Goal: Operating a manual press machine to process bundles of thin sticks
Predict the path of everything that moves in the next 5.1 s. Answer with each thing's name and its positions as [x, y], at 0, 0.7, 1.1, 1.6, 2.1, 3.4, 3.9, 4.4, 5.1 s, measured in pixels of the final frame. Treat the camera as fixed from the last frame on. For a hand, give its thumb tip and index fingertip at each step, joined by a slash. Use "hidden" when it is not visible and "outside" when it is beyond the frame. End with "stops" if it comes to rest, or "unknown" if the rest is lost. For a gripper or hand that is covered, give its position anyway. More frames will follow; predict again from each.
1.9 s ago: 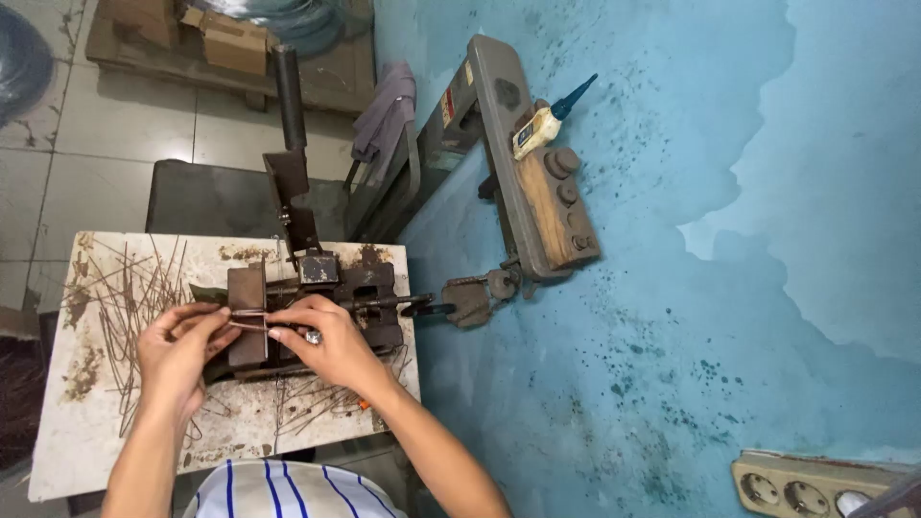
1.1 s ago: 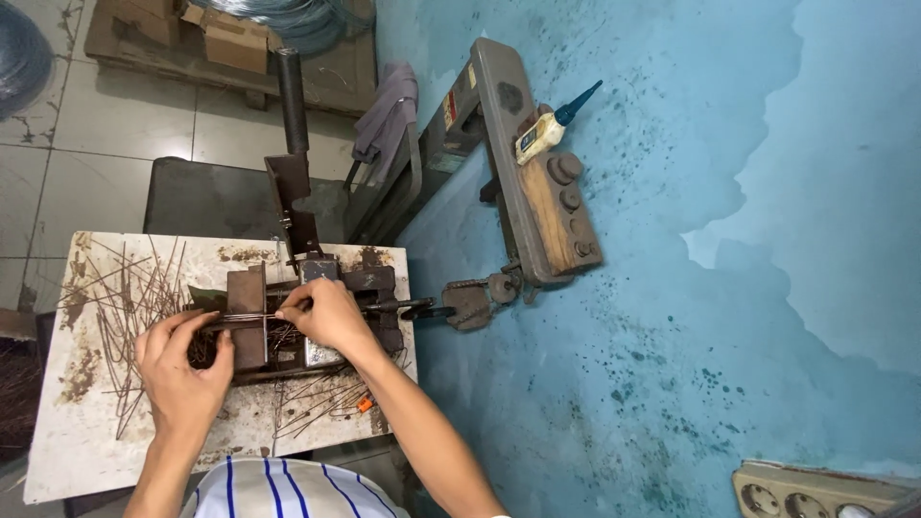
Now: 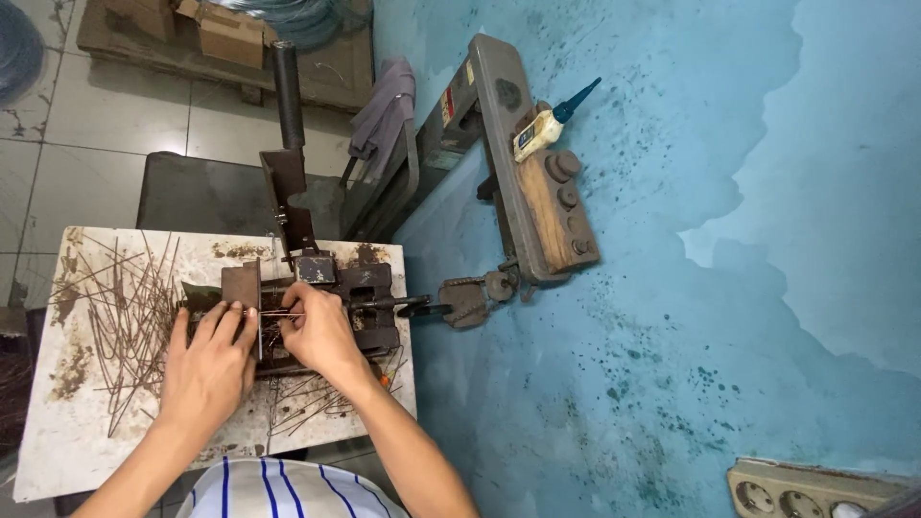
left hand: [252, 356]/[252, 311] [242, 338]/[248, 325] [235, 341]/[242, 327] [269, 345]/[251, 317] [272, 378]/[252, 323] [256, 360]/[275, 326] [254, 358]/[275, 326] [276, 378]/[273, 327] [277, 378]/[272, 320]
right hand: [282, 327]/[281, 308] [234, 366]/[267, 353] [235, 373]/[270, 361] [298, 354]/[298, 329] [381, 332]/[373, 325] [411, 309]/[413, 304] [410, 320]/[412, 325] [408, 299]/[410, 295] [406, 307]/[403, 318]

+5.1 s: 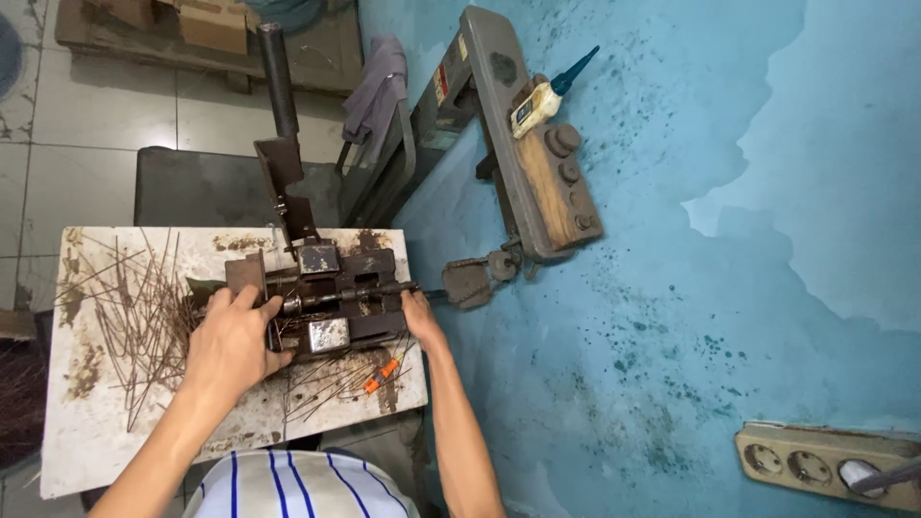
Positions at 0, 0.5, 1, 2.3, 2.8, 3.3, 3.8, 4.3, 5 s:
left hand: [285, 363]/[275, 307] [287, 364]/[278, 310] [289, 360]/[277, 312] [293, 346]/[265, 283] [290, 348]/[264, 288] [289, 345]/[263, 285] [289, 342]/[262, 278] [297, 336]/[260, 273] [252, 162]/[257, 172]
right hand: [408, 289]/[406, 300] [414, 288]/[418, 305] [415, 288]/[420, 310] [400, 331]/[400, 310] [421, 279]/[408, 277] [420, 280]/[408, 284] [412, 274]/[410, 310] [411, 276]/[406, 277] [412, 275]/[407, 280]

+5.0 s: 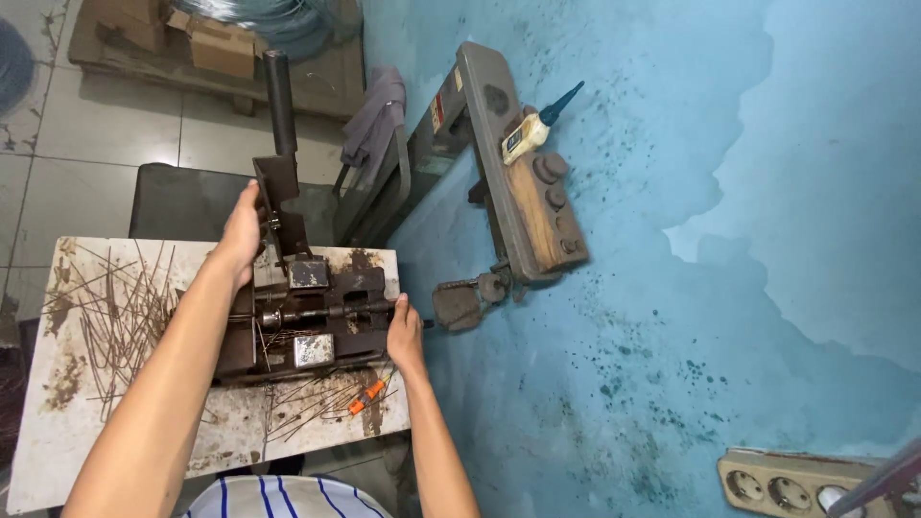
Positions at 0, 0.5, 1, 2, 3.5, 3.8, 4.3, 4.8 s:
hinged press lever with black handle: [282, 161] [287, 185] [321, 265] [317, 334] stops
metal crank handle and shaft: [381, 305] [383, 309] [385, 307] [385, 308] [393, 305] [399, 317] [410, 297] [397, 304]
left hand: [252, 183]/[256, 193] [255, 174]/[262, 179] [298, 237]/[284, 229] [309, 335]/[291, 297] [363, 380]/[278, 324] [350, 377]/[278, 328] [344, 380]/[278, 330] [342, 378]/[273, 331]
right hand: [402, 296]/[398, 302] [400, 296]/[400, 306] [405, 295]/[402, 303] [402, 296]/[400, 306] [366, 355]/[390, 318] [388, 395]/[393, 386] [448, 269]/[452, 247] [399, 305]/[390, 285]

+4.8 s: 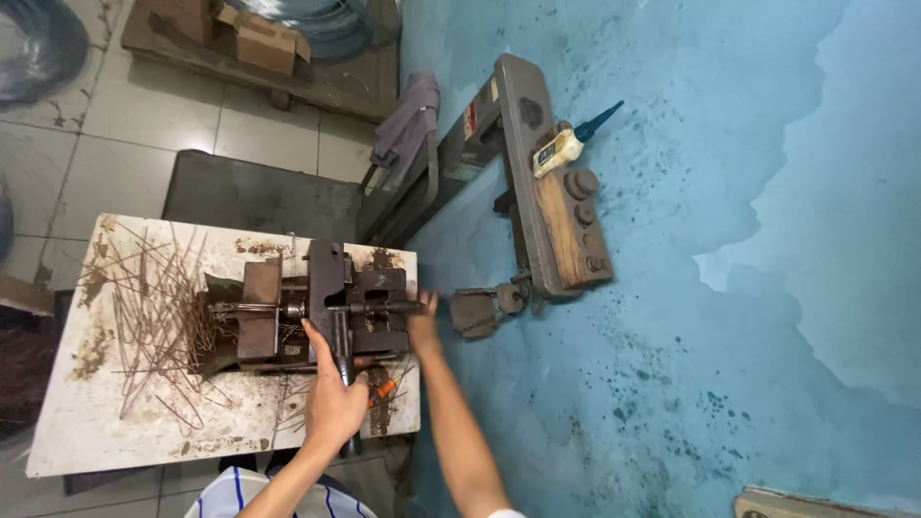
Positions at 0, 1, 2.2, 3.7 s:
right hand: [416, 308]/[409, 288] [453, 248]/[473, 202] [418, 310]/[408, 293] [433, 237]/[422, 226]

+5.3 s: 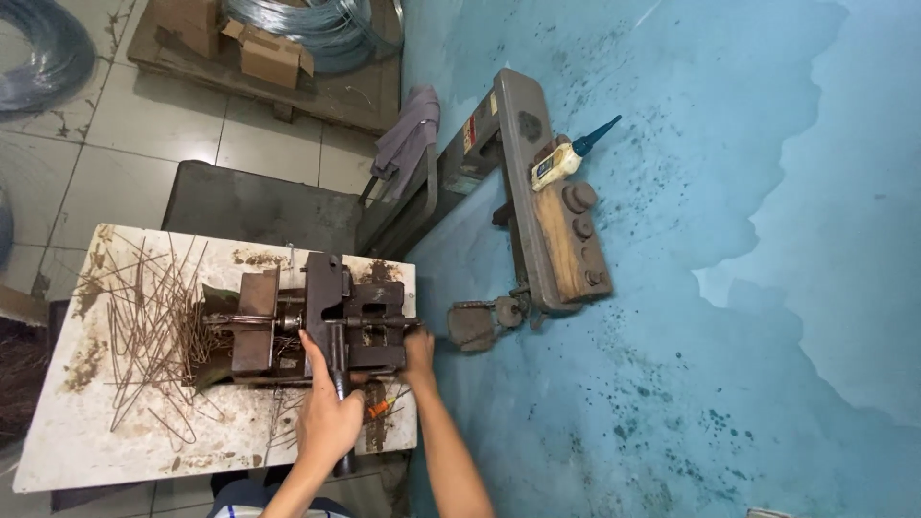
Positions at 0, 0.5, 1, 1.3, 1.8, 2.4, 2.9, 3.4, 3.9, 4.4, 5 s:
hinged press lever with black handle: [332, 337] [337, 334] [338, 335] [345, 335] [343, 337] [347, 228] [333, 170] stops
metal crank handle and shaft: [412, 324] [431, 325] [428, 329] [416, 322] stops
left hand: [348, 396]/[297, 329] [356, 391]/[300, 328] [366, 388]/[311, 328] [332, 393]/[326, 305] [323, 384]/[340, 288] [338, 231]/[336, 235] [315, 154]/[305, 181] [322, 327]/[296, 266] [314, 341]/[286, 272] stops
right hand: [419, 334]/[420, 331] [475, 373]/[468, 371] [446, 399]/[451, 395] [393, 377]/[411, 341] [390, 371]/[406, 345] [389, 369]/[405, 347] [390, 372]/[405, 346] [424, 332]/[414, 313] [425, 328]/[415, 318] [426, 326]/[418, 317] [429, 330]/[423, 320]

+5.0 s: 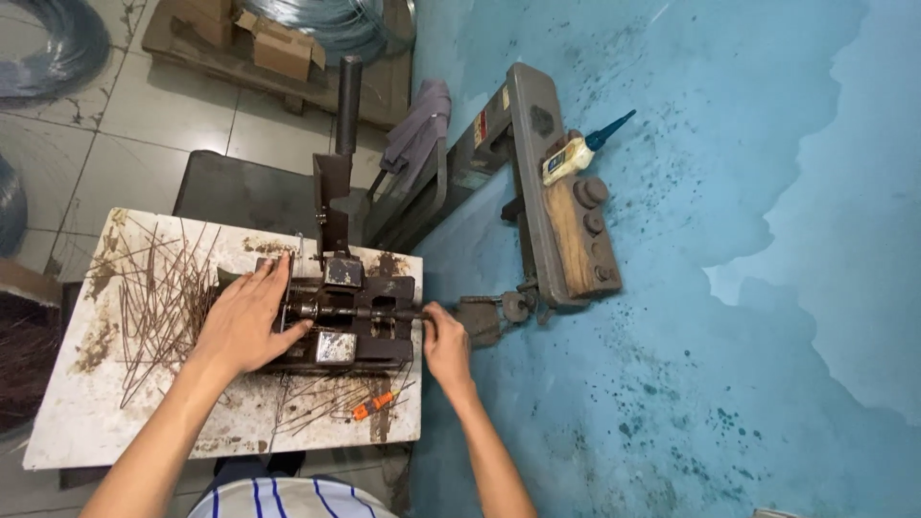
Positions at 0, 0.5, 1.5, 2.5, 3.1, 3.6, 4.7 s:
handful of loose thin sticks: hidden hidden [136, 314] [125, 323] [133, 314] [136, 324] [108, 324]
left hand: [317, 322]/[287, 258] [318, 321]/[288, 258] [305, 320]/[239, 256] [141, 349]/[119, 333] [166, 336]/[139, 317] [153, 331]/[140, 311] [121, 335]/[119, 325]

